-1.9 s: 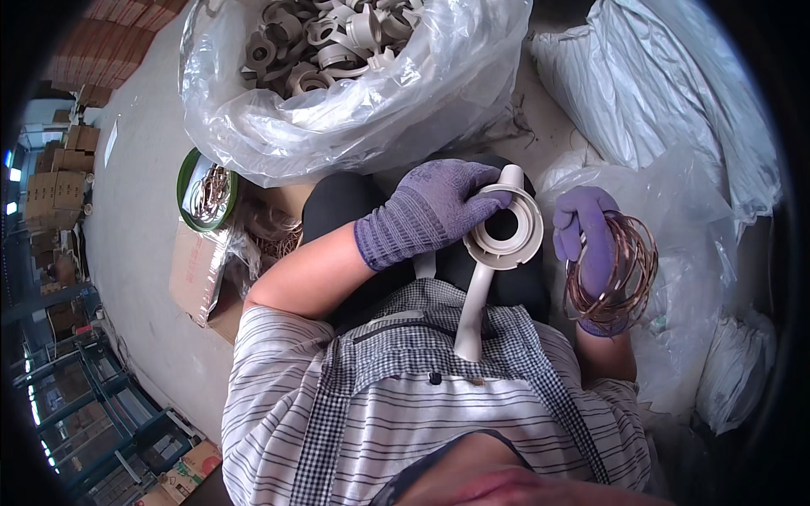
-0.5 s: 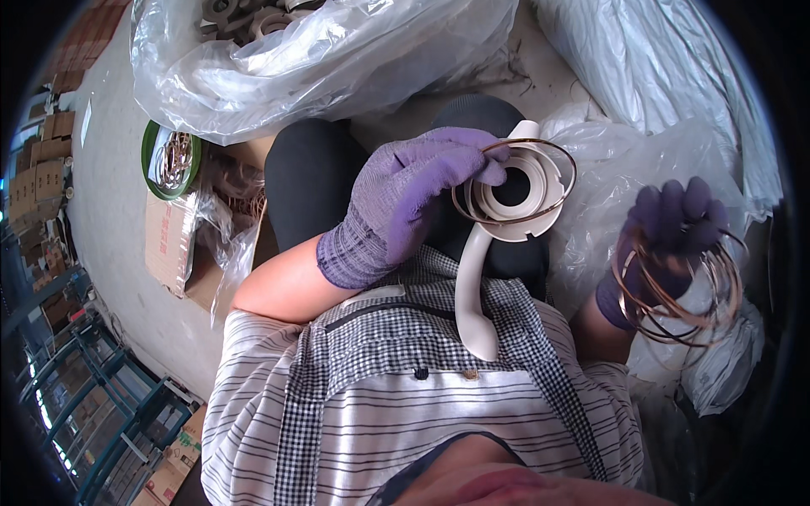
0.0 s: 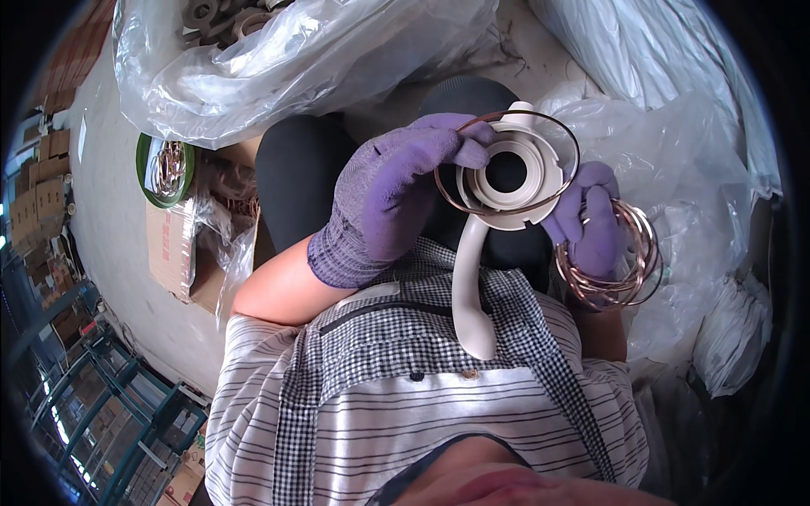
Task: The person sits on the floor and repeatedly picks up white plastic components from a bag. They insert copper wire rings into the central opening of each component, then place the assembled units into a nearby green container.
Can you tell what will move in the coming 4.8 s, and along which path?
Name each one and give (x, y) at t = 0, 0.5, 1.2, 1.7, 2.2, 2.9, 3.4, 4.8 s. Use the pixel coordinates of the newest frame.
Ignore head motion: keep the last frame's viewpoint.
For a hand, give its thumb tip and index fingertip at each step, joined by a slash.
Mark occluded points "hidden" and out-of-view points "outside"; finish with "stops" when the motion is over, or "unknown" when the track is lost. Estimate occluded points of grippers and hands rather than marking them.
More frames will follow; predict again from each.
bunch of copper rings: (610, 257) (591, 263) (596, 275) (598, 279) (633, 247) (587, 303) (617, 271) (572, 230)
single copper ring: (508, 162) (501, 152) (507, 145) (509, 156) (545, 155) (524, 186) (563, 194) (528, 139)
left hand: (455, 170)/(476, 150) (453, 180)/(470, 149) (441, 159)/(479, 154) (445, 164)/(476, 152) (499, 229)/(520, 197) (498, 224)/(517, 212) (505, 227)/(511, 122) (481, 164)/(508, 120)
right hand: (591, 191)/(580, 176) (572, 178)/(561, 146) (583, 190)/(576, 140) (576, 188)/(574, 137) (597, 142)/(584, 145) (542, 249)/(547, 190) (582, 172)/(567, 160) (533, 170)/(548, 142)

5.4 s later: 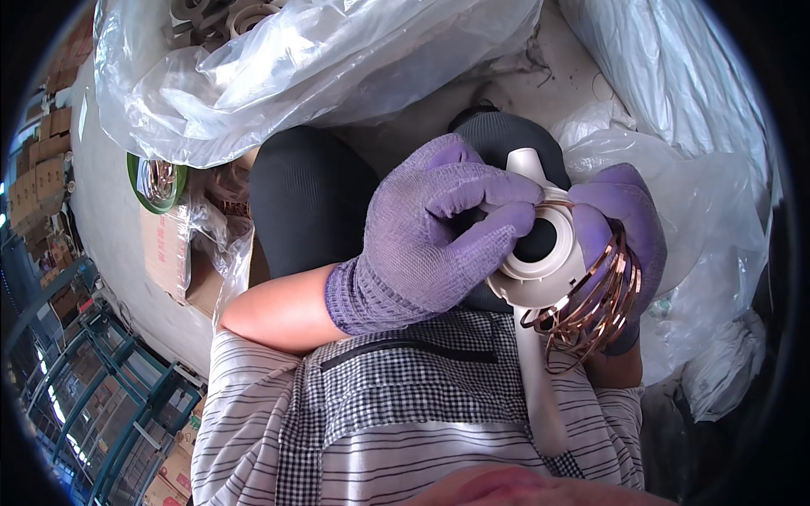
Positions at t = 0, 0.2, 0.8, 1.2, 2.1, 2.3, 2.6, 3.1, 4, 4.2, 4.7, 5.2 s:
white plastic collar with spout and handle: (535, 253) (537, 251) (542, 251) (538, 247) (533, 247) (527, 239) (516, 232) (517, 232) (562, 385) (569, 381) (565, 334) (526, 338)
bunch of copper rings: (590, 301) (597, 301) (601, 302) (605, 295) (627, 280) (619, 311) (571, 309) (569, 302) (546, 409) (557, 409) (563, 372) (542, 381)
single copper ring: (547, 205) (553, 202) (544, 198) (535, 203) (529, 227) (527, 227) (517, 222) (520, 223) (563, 379) (588, 373) (575, 323) (541, 329)
left hand: (518, 224)/(526, 195) (530, 223)/(535, 191) (521, 222)/(522, 195) (509, 260)/(521, 198) (504, 309)/(519, 178) (500, 295)/(510, 167) (483, 249)/(503, 167) (487, 285)/(496, 161) (515, 424)/(526, 397) (515, 403)/(529, 416) (510, 364)/(523, 343) (479, 348)/(481, 327)
right hand: (571, 227)/(575, 194) (568, 213)/(575, 185) (557, 233)/(574, 177) (548, 251)/(588, 175) (558, 221)/(557, 175) (573, 267)/(577, 190) (540, 276)/(564, 174) (533, 268)/(567, 180) (560, 364)/(618, 292) (555, 371)/(610, 310) (560, 325)/(601, 273) (577, 330)/(597, 311)

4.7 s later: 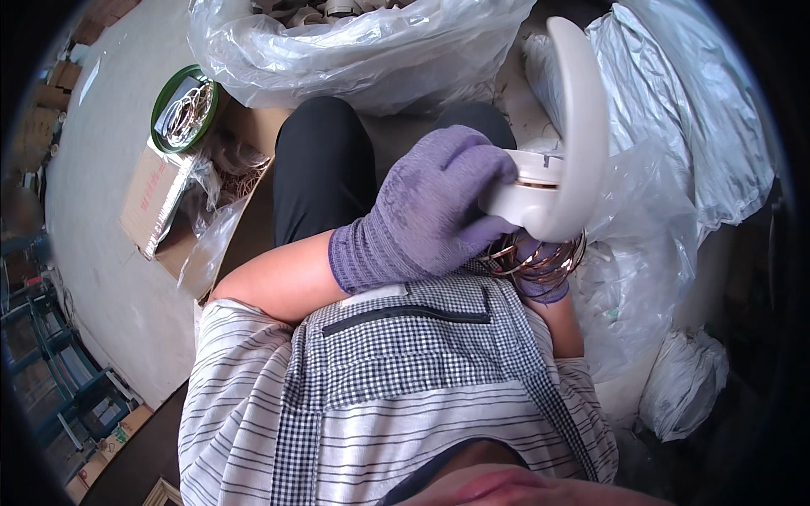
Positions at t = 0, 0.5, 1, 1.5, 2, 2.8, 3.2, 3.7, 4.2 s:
white plastic collar with spout and handle: (532, 196) (505, 201) (638, 247) hidden hidden hidden hidden hidden hidden
bunch of copper rings: (539, 259) (524, 262) (645, 311) (643, 325) (596, 231) (562, 222) (586, 222) (584, 214) (555, 220)
single copper ring: (535, 185) (514, 192) (639, 238) hidden hidden hidden hidden hidden hidden
white plastic collar with spout and handle: hidden hidden hidden hidden outside (494, 169) (488, 174) (486, 158) (491, 146)
left hand: (497, 223)/(505, 165) (471, 217)/(476, 165) (455, 196)/(471, 146) outside outside (482, 187)/(503, 91) (478, 204)/(511, 129) (503, 247)/(526, 225) (508, 236)/(522, 205)
right hand: (526, 203)/(546, 173) (539, 208)/(549, 184) (647, 261)/(657, 250) (648, 283)/(641, 276) (577, 174)/(558, 182) (542, 159)/(516, 147) (586, 161)/(541, 138) (585, 154)/(528, 124) (532, 152)/(532, 136)

